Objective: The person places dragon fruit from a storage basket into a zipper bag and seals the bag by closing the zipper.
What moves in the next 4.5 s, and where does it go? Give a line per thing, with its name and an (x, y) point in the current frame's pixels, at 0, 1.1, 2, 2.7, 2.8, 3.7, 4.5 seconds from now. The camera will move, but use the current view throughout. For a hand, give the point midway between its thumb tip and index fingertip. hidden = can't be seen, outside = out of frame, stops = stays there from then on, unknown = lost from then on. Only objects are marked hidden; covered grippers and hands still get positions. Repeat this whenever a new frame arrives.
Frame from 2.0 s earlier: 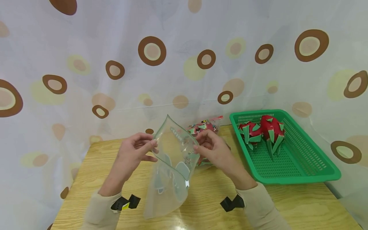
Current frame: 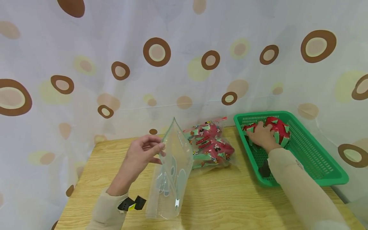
clear zipper bag with green seal: (173, 171) (171, 172) (169, 171) (171, 173) (172, 172) (173, 182) (172, 186)
red dragon fruit: (252, 132) (253, 133) (254, 123) (235, 121) (231, 121) (194, 137) (189, 152)
left hand: (169, 143) (168, 143) (166, 143) (169, 144) (169, 144) (181, 146) (179, 146)
right hand: (256, 128) (254, 128) (260, 117) (250, 115) (247, 116) (216, 136) (208, 148)

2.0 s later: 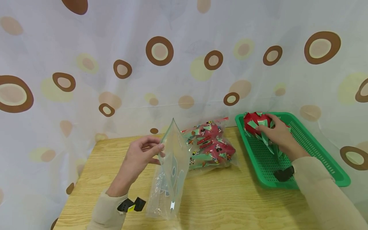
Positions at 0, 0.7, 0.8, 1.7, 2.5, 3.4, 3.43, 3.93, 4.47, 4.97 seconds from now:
clear zipper bag with green seal: (171, 171) (173, 173) (174, 172) (174, 182) (173, 186) (171, 182) (171, 182) (170, 173) (171, 176) (178, 177)
red dragon fruit: (258, 125) (242, 124) (239, 123) (204, 143) (196, 156) (196, 165) (196, 165) (197, 170) (184, 164) (178, 164)
left hand: (168, 143) (170, 144) (171, 144) (183, 146) (181, 146) (184, 151) (184, 151) (191, 159) (202, 169) (201, 166)
right hand: (262, 119) (252, 117) (249, 117) (219, 137) (210, 149) (203, 159) (202, 159) (197, 163) (192, 156) (189, 170)

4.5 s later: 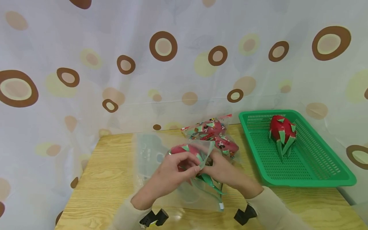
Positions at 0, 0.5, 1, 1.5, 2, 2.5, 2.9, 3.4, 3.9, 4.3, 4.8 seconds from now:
clear zipper bag with green seal: (174, 171) (181, 173) (184, 175) (189, 177) (187, 172) (183, 163) (179, 153) stops
red dragon fruit: (187, 160) (181, 160) (178, 170) (176, 180) (174, 176) (174, 174) (178, 176) (183, 174) stops
left hand: (205, 166) (204, 162) (201, 160) (190, 151) (182, 142) (166, 132) (152, 125) (143, 123) (153, 131) (155, 132) (156, 131)
right hand: (195, 152) (192, 166) (185, 171) (181, 169) (210, 146) (215, 140) (214, 124) (217, 116) (213, 122) (213, 124) (238, 122)

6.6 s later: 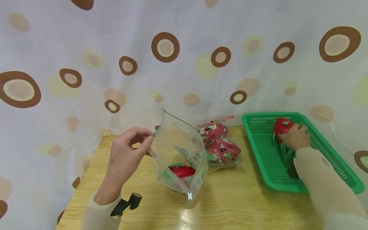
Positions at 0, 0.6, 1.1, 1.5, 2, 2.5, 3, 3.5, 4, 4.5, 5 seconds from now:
clear zipper bag with green seal: (180, 158) (179, 158) (181, 158) (181, 158) (181, 159) (181, 159) (181, 160) (181, 160) (183, 160) (185, 169) (184, 170)
red dragon fruit: (285, 132) (283, 134) (279, 137) (277, 134) (273, 129) (268, 121) (253, 117) (231, 115) (207, 113) (189, 117) (187, 126)
left hand: (159, 136) (159, 137) (159, 136) (159, 135) (159, 136) (159, 136) (161, 136) (167, 137) (174, 134) (183, 132) (179, 129)
right hand: (289, 130) (288, 131) (283, 137) (283, 133) (281, 125) (277, 117) (264, 111) (247, 106) (226, 102) (213, 106) (207, 116)

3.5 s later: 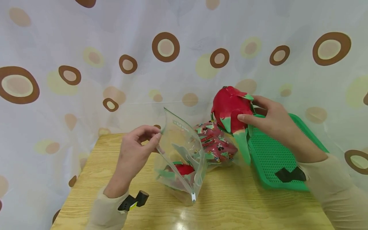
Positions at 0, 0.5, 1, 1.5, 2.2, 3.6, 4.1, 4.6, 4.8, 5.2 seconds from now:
clear zipper bag with green seal: (181, 157) (183, 157) (185, 166) (184, 167) (182, 165) (185, 166) (184, 164) (184, 164) (184, 162) (186, 153)
red dragon fruit: (181, 176) (181, 176) (181, 176) (181, 176) (181, 176) (181, 176) (181, 176) (181, 176) (181, 176) (188, 181)
red dragon fruit: (232, 111) (212, 106) (196, 108) (193, 118) (192, 139) (193, 145) (184, 145) (182, 152) stops
left hand: (167, 134) (174, 132) (182, 130) (179, 127) (174, 125) (188, 137) (181, 131) (177, 130) (173, 128) (166, 124)
right hand: (245, 106) (226, 101) (213, 104) (207, 114) (202, 135) (194, 129) (197, 129) (202, 150) (206, 147) (216, 125)

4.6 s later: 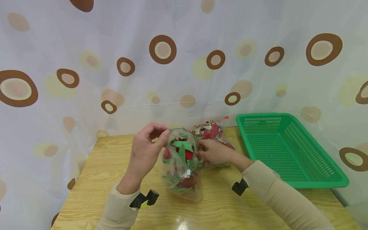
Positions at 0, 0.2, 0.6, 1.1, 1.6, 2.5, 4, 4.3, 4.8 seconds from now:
clear zipper bag with green seal: (182, 164) (182, 162) (184, 154) (186, 154) (185, 151) (185, 153) stops
red dragon fruit: (183, 181) (183, 181) (186, 180) (187, 179) (187, 178) (186, 176) (183, 183) (185, 184) (178, 187)
red dragon fruit: (180, 152) (180, 151) (183, 152) (187, 154) (186, 157) (186, 152) (188, 159) (189, 158) (191, 164)
left hand: (174, 131) (171, 129) (164, 124) (159, 123) (159, 116) (170, 119) (186, 173) (185, 179) (166, 160)
right hand: (200, 151) (203, 147) (213, 125) (219, 116) (217, 131) (202, 110) (202, 112) (205, 111) (214, 114)

